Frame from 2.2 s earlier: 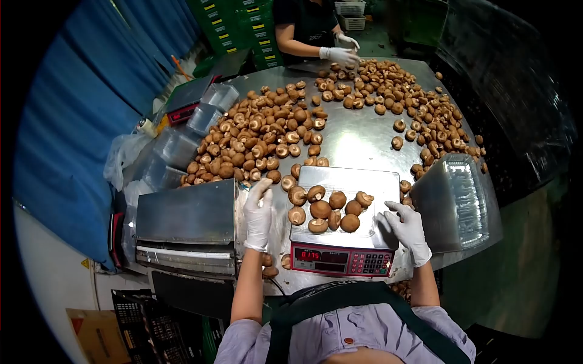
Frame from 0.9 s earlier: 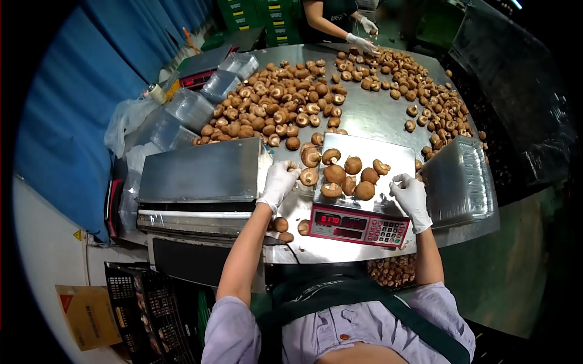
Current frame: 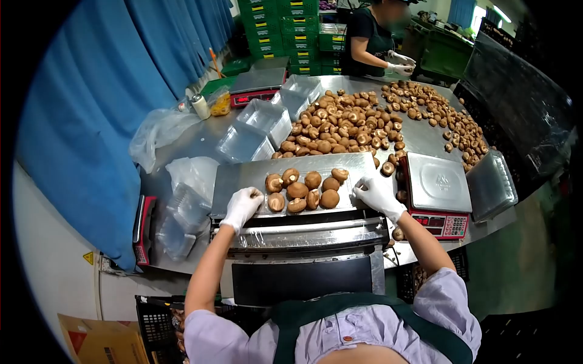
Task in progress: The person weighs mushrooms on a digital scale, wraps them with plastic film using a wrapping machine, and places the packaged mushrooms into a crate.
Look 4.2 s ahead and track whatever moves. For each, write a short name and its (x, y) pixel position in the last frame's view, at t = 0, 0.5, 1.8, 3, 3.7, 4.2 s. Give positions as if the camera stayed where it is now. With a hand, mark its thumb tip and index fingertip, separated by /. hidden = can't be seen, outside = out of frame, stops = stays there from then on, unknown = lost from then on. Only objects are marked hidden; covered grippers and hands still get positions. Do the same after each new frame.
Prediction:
clear plastic tray of mushrooms: (305, 191) (305, 190) (304, 189) (312, 283) (333, 318) (336, 328)
sheet of clear plastic film: hidden (310, 229) (306, 186) (313, 277) (330, 306) (331, 316)
left hand: (261, 198)/(259, 199) (257, 236)/(259, 232) (257, 182)/(262, 186) (267, 282)/(265, 291) (301, 314)/(305, 313) (305, 313)/(312, 314)
right hand: (354, 190)/(358, 189) (370, 230)/(361, 225) (352, 172)/(352, 182) (358, 271)/(363, 273) (348, 305)/(340, 307) (437, 275)/(406, 303)

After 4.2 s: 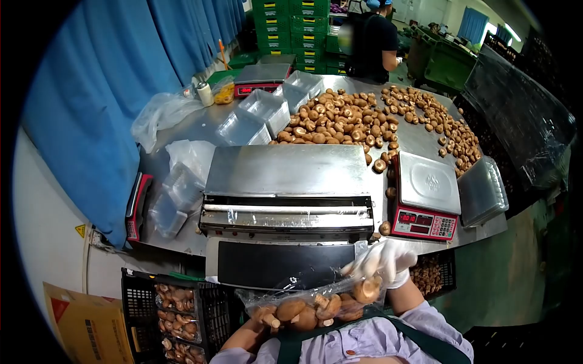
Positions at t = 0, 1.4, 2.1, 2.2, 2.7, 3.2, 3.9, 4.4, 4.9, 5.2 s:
clear plastic tray of mushrooms: (314, 308) (163, 347) (176, 295) (175, 295) hidden hidden hidden hidden hidden hidden
clear plastic tray of mushrooms: hidden hidden hidden hidden hidden hidden hidden (461, 148) (425, 179) (422, 185)
sheet of clear plastic film: (310, 296) (163, 347) (176, 295) (175, 295) hidden hidden hidden hidden hidden hidden
left hand: (286, 296)/(292, 298) (149, 354)/(159, 353) (165, 303)/(178, 304) (164, 301)/(174, 302) (140, 286)/(137, 281) (326, 224)/(327, 217) (405, 208)/(404, 204) (392, 193)/(391, 191) (365, 178)/(357, 181) (358, 149)/(353, 157)
right hand: (417, 255)/(384, 280) (276, 271)/(276, 278) (280, 270)/(279, 277) (279, 272)/(278, 278) (365, 232)/(361, 227) (486, 188)/(490, 186) (492, 191)/(491, 193) (474, 179)/(474, 174) (440, 159)/(435, 158) (416, 121)/(409, 126)

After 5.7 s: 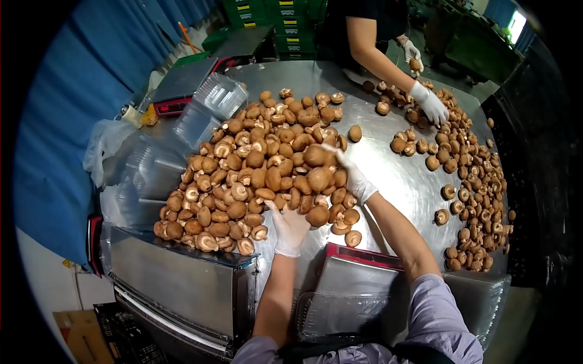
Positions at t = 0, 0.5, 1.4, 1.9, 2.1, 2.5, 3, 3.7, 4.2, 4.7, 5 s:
clear plastic tray of mushrooms: (348, 318) (348, 318) (348, 318) (348, 318) (348, 318) (348, 318) (348, 318) (357, 325) (354, 323) (346, 319) (280, 339)
handful of brown mushrooms: (317, 182) (306, 205) (351, 310) (355, 324) (354, 325) (354, 325) (351, 327) (357, 323) (354, 322) (346, 319) (280, 340)
left hand: (265, 201)/(292, 185) (275, 197)/(293, 185) (351, 321)/(338, 306) (335, 348)/(333, 326) (320, 348)/(313, 325) (277, 287)/(271, 276) (303, 311)/(296, 293) (335, 330)/(335, 312) (277, 314)/(274, 300) (282, 306)/(282, 294) (214, 318)/(216, 302)
right hand: (340, 149)/(320, 148) (296, 195)/(299, 175) (361, 325)/(367, 317) (378, 333)/(389, 317) (391, 332)/(406, 316) (409, 331)/(421, 319) (352, 330)/(358, 310) (377, 339)/(385, 323) (423, 318)/(431, 301) (394, 329)/(396, 323) (341, 355)/(343, 347)

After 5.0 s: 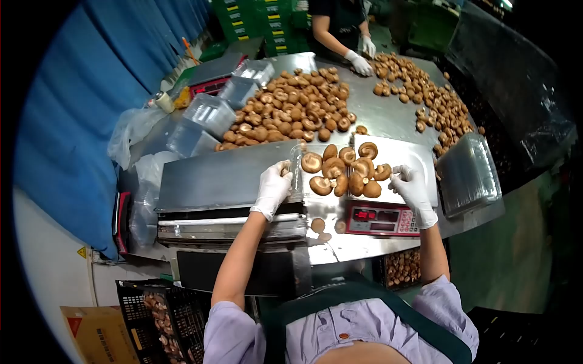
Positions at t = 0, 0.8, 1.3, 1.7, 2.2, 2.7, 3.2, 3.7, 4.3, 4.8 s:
clear plastic tray of mushrooms: (344, 171) (217, 183) (217, 183) (217, 183) (218, 185) (215, 188) (234, 276) (253, 293) (241, 312) (226, 311)
handful of brown mushrooms: (344, 171) (217, 183) (217, 183) (217, 183) (218, 185) (215, 188) (234, 276) (253, 293) (241, 312) (226, 311)
sheet of clear plastic film: hidden (221, 223) (209, 246) (211, 151) (227, 180) (224, 183) (239, 272) (253, 285) (241, 299) (229, 306)
left hand: (290, 173)/(289, 163) (180, 224)/(183, 218) (161, 248)/(162, 249) (171, 154)/(169, 139) (185, 176)/(196, 180) (191, 183)/(193, 190) (204, 274)/(205, 277) (224, 299)/(230, 299) (243, 296)/(252, 295) (179, 282)/(189, 278)
right hand: (389, 175)/(388, 175) (276, 212)/(270, 195) (287, 251)/(287, 244) (264, 131)/(259, 118) (267, 166)/(266, 173) (266, 171)/(272, 181) (278, 270)/(285, 273) (287, 285)/(290, 288) (262, 248)/(250, 259) (222, 304)/(223, 309)

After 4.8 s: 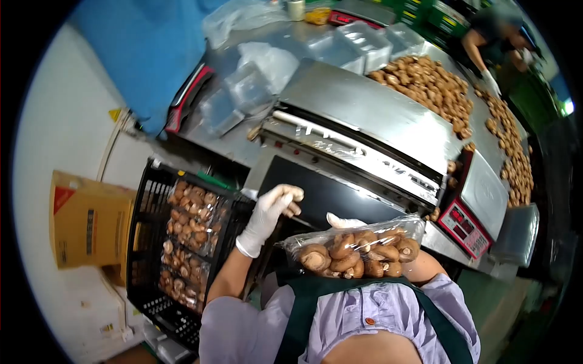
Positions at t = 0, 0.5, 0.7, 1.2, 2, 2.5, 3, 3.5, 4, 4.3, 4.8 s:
clear plastic tray of mushrooms: (357, 254) (254, 219) (174, 224) (183, 228) hidden hidden hidden hidden hidden hidden hidden
clear plastic tray of mushrooms: hidden hidden hidden hidden hidden hidden hidden hidden (538, 202) (480, 199) (479, 196)
handful of brown mushrooms: (357, 254) (254, 219) (174, 224) (183, 228) hidden hidden hidden hidden hidden hidden hidden
sheet of clear plastic film: (353, 248) (261, 217) (175, 224) (183, 228) hidden hidden hidden hidden hidden hidden hidden
left hand: (289, 194)/(300, 195) (230, 221)/(234, 215) (160, 241)/(174, 234) (175, 237)/(184, 247) (355, 167)/(355, 157) (466, 216)/(468, 211) (474, 207)/(472, 204) (471, 202)/(469, 200) (455, 186)/(450, 180) (437, 174)/(429, 172) (440, 132)/(429, 137)
right hand: (348, 243)/(336, 248) (320, 209)/(317, 209) (316, 207)/(311, 212) (319, 208)/(314, 213) (526, 230)/(529, 226) (525, 239)/(524, 243) (526, 241)/(523, 243) (528, 240)/(525, 243) (537, 228)/(541, 226) (493, 215)/(494, 209) (494, 135)/(482, 136)

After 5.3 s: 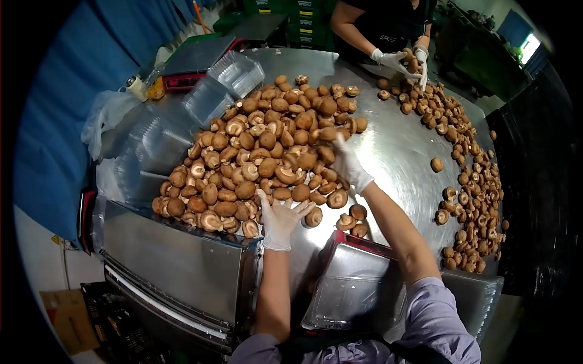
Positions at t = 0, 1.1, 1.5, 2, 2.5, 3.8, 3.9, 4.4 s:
handful of brown mushrooms: (314, 168) (298, 215) (367, 307) (378, 313) (375, 314) (376, 314) (376, 313) (382, 309)
left hand: (256, 191)/(282, 189) (262, 205)/(290, 196) (358, 310)/(358, 283) (361, 315)/(354, 293) (321, 310)/(317, 293) (336, 293)/(335, 281) (334, 298)/(333, 286) (387, 317)/(396, 305)
right hand: (339, 132)/(322, 133) (293, 213)/(294, 177) (370, 318)/(391, 283) (382, 322)/(405, 305) (394, 333)/(420, 313) (354, 341)/(357, 341) (349, 344)/(349, 344) (410, 327)/(429, 318)

